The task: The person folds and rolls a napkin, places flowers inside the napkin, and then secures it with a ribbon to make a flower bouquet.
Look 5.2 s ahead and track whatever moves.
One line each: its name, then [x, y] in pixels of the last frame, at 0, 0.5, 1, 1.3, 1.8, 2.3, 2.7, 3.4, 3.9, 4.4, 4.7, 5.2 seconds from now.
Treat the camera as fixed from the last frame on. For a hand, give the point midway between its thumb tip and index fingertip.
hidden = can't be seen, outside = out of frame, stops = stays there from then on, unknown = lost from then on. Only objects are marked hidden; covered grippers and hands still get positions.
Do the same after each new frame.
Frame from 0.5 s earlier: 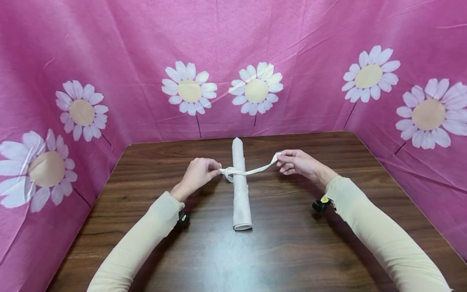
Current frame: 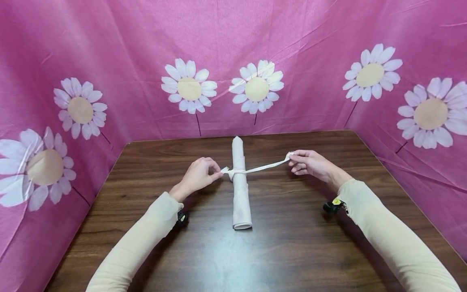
left hand: [225, 175] [224, 175] [233, 167] [240, 171] [241, 176] [237, 179] [234, 180] [232, 180] [230, 179] [228, 180] [226, 185] [223, 186]
right hand: [295, 158] [308, 159] [293, 159] [258, 178] [250, 181] [253, 181] [257, 181] [262, 180] [261, 179] [259, 180] [259, 181] [267, 194]

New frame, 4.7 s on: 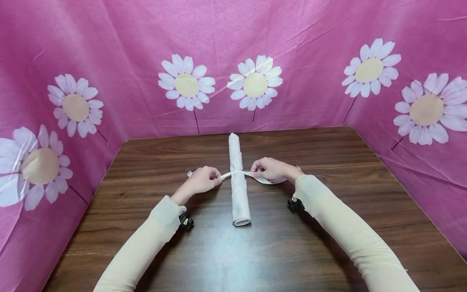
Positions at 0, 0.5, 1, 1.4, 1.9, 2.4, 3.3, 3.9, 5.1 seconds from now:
left hand: [225, 182] [222, 184] [213, 187] [224, 200] [229, 203] [230, 208] [231, 212] [231, 213] [175, 164]
right hand: [258, 177] [265, 190] [263, 184] [259, 187] [258, 186] [256, 181] [261, 194] [260, 195] [308, 144]

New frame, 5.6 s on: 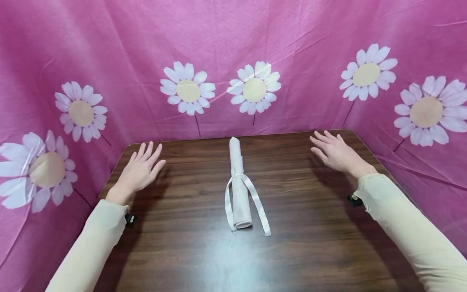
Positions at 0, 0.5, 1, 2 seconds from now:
left hand: [164, 154] [165, 161] [166, 165] unknown
right hand: [317, 145] [319, 155] [313, 157] unknown

